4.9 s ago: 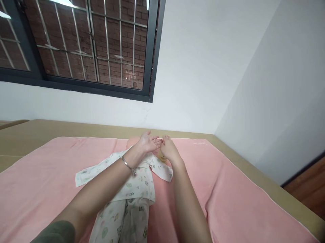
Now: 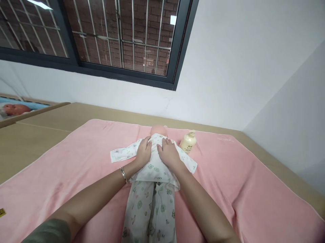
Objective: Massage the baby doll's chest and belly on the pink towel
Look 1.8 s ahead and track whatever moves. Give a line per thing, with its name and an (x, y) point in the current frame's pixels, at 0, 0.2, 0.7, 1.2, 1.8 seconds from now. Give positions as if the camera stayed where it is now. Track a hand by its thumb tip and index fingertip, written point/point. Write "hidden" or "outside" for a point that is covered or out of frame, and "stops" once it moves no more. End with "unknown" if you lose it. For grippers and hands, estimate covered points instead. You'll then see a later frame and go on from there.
right hand: (158, 145)/(162, 138) (154, 148)/(153, 141) (153, 150)/(150, 141) (157, 147)/(161, 140) (154, 148)/(158, 139)

